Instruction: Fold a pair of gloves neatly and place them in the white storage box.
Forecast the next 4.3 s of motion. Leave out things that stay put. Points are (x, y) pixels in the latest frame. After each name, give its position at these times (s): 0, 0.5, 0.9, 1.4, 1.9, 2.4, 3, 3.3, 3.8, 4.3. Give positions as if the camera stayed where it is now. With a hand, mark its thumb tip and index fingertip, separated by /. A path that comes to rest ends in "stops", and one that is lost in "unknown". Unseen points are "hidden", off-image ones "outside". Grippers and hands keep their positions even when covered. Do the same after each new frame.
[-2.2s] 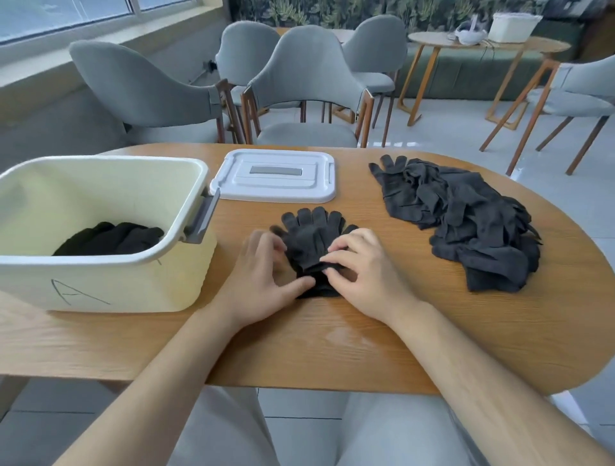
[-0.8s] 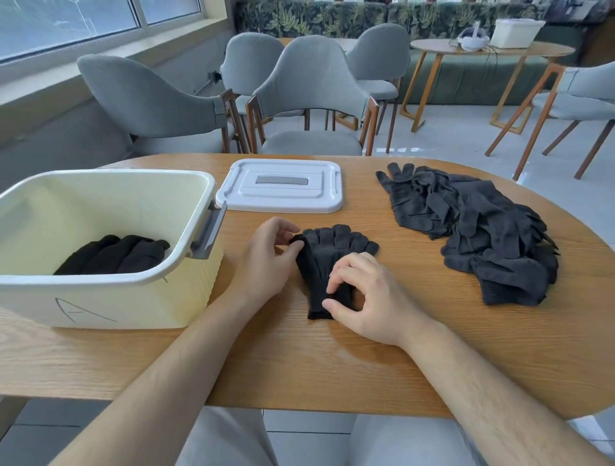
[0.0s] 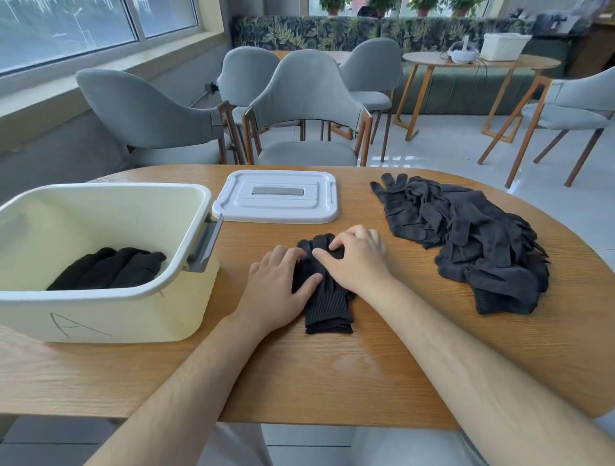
pair of black gloves: (326, 285) (326, 283) (334, 280) (338, 275) (338, 272) (347, 274) (337, 274) (339, 275) (329, 272) (321, 265)
left hand: (318, 274)/(305, 254) (328, 280)/(310, 252) (339, 300)/(332, 266) (345, 302)/(351, 270) (351, 307)/(354, 272) (353, 296)/(349, 259) (348, 297)/(329, 259) (346, 298)/(330, 259) (326, 278)/(311, 249) (318, 308)/(317, 290)
right hand: (316, 246)/(329, 247) (330, 245)/(336, 247) (327, 242)/(347, 234) (347, 238)/(366, 228) (370, 240)/(383, 231) (368, 239)/(364, 227) (345, 240)/(343, 231) (333, 229)/(333, 232) (341, 278)/(333, 255) (326, 307)/(321, 285)

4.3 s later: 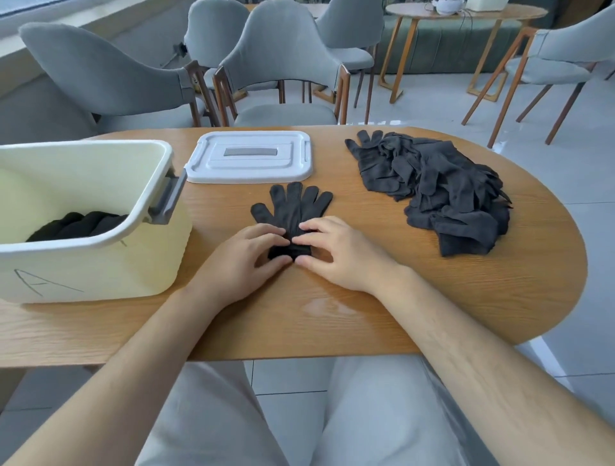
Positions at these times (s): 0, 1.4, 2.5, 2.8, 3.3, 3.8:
pair of black gloves: (291, 216) (290, 234) (289, 224) (287, 226) (305, 175) (188, 96)
left hand: (289, 257)/(289, 241) (278, 236)/(278, 223) (277, 213)/(277, 209) (285, 235)/(284, 216) (277, 200)/(281, 184) (132, 90)/(139, 55)
right hand: (298, 256)/(293, 236) (303, 230)/(304, 229) (306, 204)/(306, 211) (295, 220)/(295, 213) (297, 189)/(294, 163) (196, 74)/(187, 40)

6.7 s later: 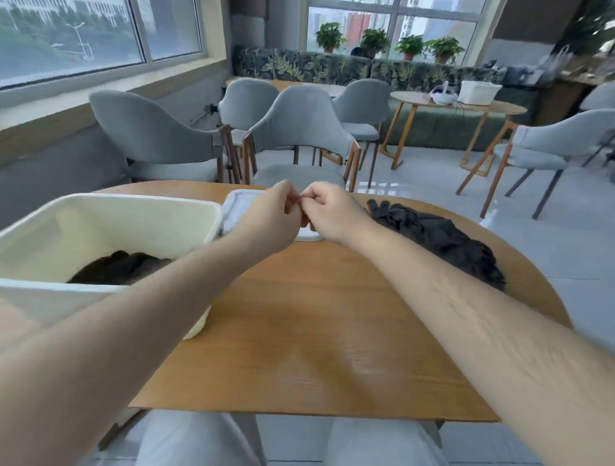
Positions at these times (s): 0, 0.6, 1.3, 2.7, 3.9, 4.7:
black knit glove: hidden hidden hidden (325, 275) (318, 305) (318, 305)
left hand: (290, 202)/(298, 208) (337, 262)/(344, 260) (338, 261)/(344, 260) (270, 244)/(282, 249) (391, 262)/(392, 249) (373, 189)/(378, 193)
right hand: (304, 203)/(300, 216) (342, 258)/(338, 267) (399, 237)/(396, 230) (309, 307)/(311, 295) (410, 275)/(411, 265) (416, 271)/(422, 258)

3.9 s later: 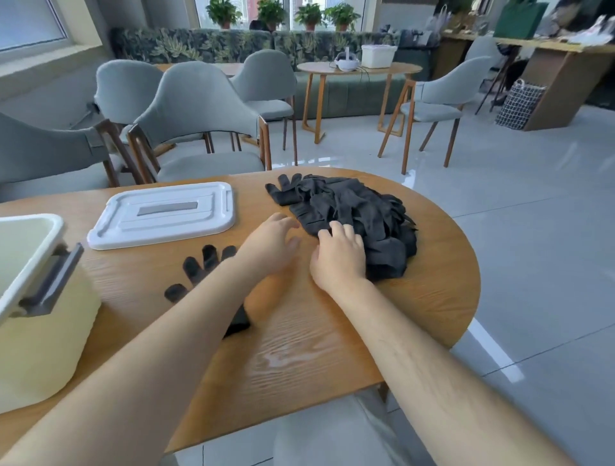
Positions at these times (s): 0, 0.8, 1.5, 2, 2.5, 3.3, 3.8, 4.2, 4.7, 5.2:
black knit glove: (209, 283) (209, 283) (209, 283) (209, 283) (209, 283) (209, 283) (209, 283) (209, 283) (209, 283) (212, 308)
black knit glove: hidden (287, 188) (201, 291) (182, 304) (180, 265) (201, 229) (203, 279) (208, 287) (207, 289) (216, 286)
left hand: (299, 236)/(299, 223) (255, 161)/(263, 164) (156, 224)/(175, 228) (143, 241)/(160, 251) (112, 226)/(168, 239) (134, 254)/(141, 254) (197, 306)/(188, 290) (206, 326)/(196, 275) (190, 322)/(193, 285) (216, 290)/(208, 265)
right hand: (321, 246)/(321, 235) (326, 240)/(331, 225) (230, 279)/(199, 248) (207, 277)/(193, 264) (211, 263)/(199, 249) (203, 189)/(204, 181) (224, 303)/(218, 299) (215, 317)/(209, 312) (216, 329)/(208, 326) (225, 302)/(214, 290)

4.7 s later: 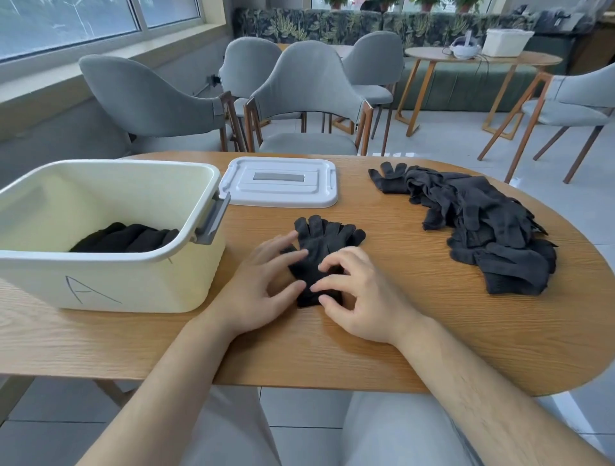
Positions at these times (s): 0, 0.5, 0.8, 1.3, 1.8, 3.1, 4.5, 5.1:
black knit glove: (317, 267) (321, 274) (324, 266) (326, 266) (323, 272) (313, 270) (310, 258) (312, 254)
left hand: (302, 281)/(306, 249) (328, 258)/(319, 234) (336, 277)/(319, 234) (337, 276)/(339, 246) (336, 275)/(329, 237) (289, 231)/(286, 229) (314, 302)/(307, 282) (316, 285)/(311, 263)
right hand: (323, 293)/(314, 289) (331, 271)/(322, 258) (345, 251)/(333, 231) (348, 238)/(346, 216) (317, 229)/(305, 224) (315, 234)/(307, 225) (321, 297)/(314, 279) (327, 273)/(319, 263)

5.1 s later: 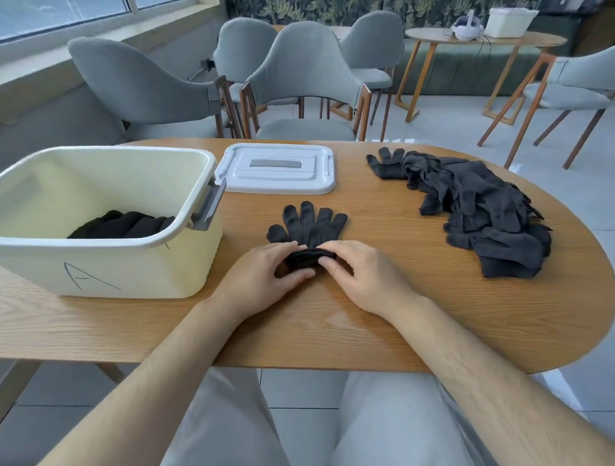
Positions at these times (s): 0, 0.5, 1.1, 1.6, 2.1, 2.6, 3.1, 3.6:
black knit glove: (308, 240) (312, 235) (308, 241) (314, 240) (324, 235) (332, 217) (325, 204) (264, 135)
black knit glove: (308, 235) (312, 230) (308, 239) (314, 238) (324, 234) (332, 215) (327, 202) (267, 132)
left hand: (313, 270)/(307, 249) (307, 249)/(305, 241) (303, 233)/(298, 228) (302, 248)/(303, 232) (314, 234)/(310, 226) (312, 232)/(308, 222) (297, 186)/(304, 176) (268, 167)/(252, 130)
right hand: (323, 258)/(316, 249) (322, 243)/(319, 242) (321, 230)/(319, 231) (324, 247)/(320, 229) (326, 220)/(335, 227) (337, 216)/(342, 213) (338, 190)/(349, 183) (274, 132)/(293, 116)

